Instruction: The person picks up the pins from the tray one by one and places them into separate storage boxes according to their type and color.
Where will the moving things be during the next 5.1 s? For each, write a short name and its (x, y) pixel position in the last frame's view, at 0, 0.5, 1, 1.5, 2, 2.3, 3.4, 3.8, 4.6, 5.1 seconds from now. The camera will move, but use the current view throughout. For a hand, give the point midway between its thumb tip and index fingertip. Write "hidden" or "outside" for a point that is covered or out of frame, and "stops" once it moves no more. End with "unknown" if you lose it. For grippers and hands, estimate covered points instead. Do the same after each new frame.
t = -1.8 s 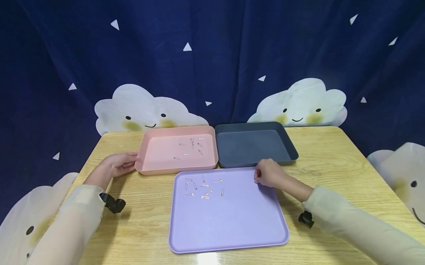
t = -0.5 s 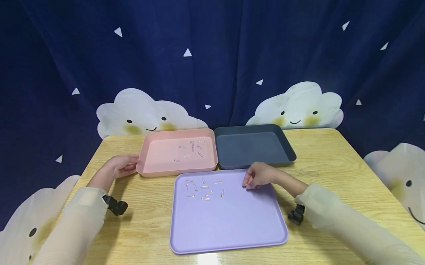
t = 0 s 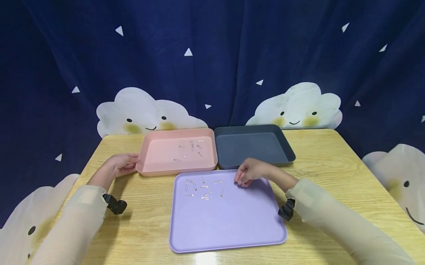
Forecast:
silver safety pin: (236, 183) (227, 182) (217, 177) (207, 166) (196, 154) (192, 155) (187, 153) stops
left hand: (143, 157) (142, 157) (142, 157) (142, 157) (142, 157) (142, 157) (141, 156) (148, 149) (219, 187) (225, 192)
right hand: (240, 183) (231, 181) (221, 177) (210, 167) (200, 154) (196, 153) (201, 146) (232, 150) (282, 142) (289, 137)

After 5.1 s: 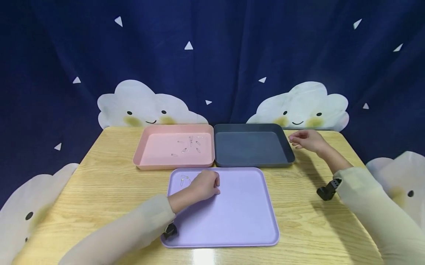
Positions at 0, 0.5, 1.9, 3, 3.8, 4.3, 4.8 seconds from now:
gold safety pin: (219, 190) (220, 190) (235, 170) (247, 146) (244, 137) stops
left hand: (221, 190) (221, 192) (236, 169) (247, 146) (244, 138) (228, 167) (216, 193)

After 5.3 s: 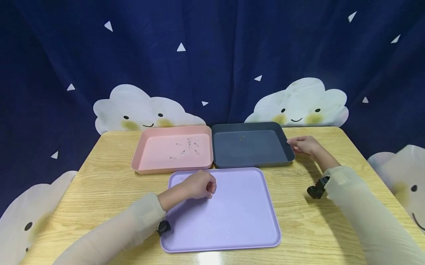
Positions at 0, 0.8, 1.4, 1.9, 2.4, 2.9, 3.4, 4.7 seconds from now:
gold safety pin: hidden (214, 197) (220, 189) (228, 170) (231, 156) (234, 143) (235, 138) (236, 139)
left hand: (213, 196) (215, 198) (219, 189) (229, 170) (234, 155) (238, 141) (239, 137) (225, 159)

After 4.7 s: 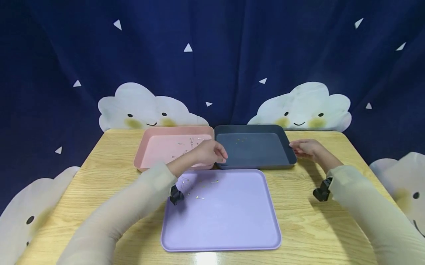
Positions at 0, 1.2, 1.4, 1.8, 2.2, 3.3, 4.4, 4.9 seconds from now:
gold safety pin: (214, 182) hidden hidden hidden hidden (225, 186) (232, 146) (234, 135)
left hand: (227, 160) (218, 188) (215, 184) (215, 185) (215, 185) (225, 184) (234, 145) (237, 133)

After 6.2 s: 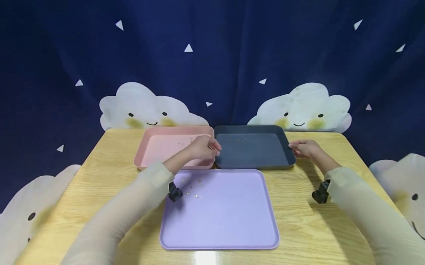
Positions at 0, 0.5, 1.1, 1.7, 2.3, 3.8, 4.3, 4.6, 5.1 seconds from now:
gold safety pin: (199, 197) hidden hidden (208, 194) (227, 199) (250, 149) (252, 142) stops
left hand: (221, 152) (206, 191) (201, 197) (207, 194) (227, 199) (251, 148) (254, 139) (256, 138) (240, 141)

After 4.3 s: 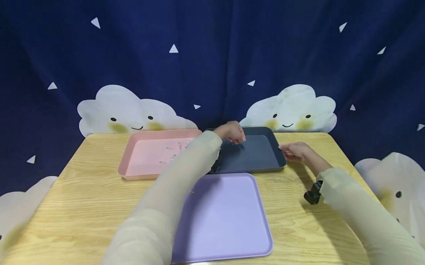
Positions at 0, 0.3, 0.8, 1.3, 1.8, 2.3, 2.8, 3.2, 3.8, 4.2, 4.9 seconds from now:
gold safety pin: hidden hidden hidden (187, 192) hidden hidden hidden (197, 200) (205, 209) (210, 211) (217, 200)
left hand: (244, 141) (245, 140) (231, 144) (210, 166) (196, 187) (194, 194) (194, 194) (198, 200) (205, 207) (211, 211) (219, 198)

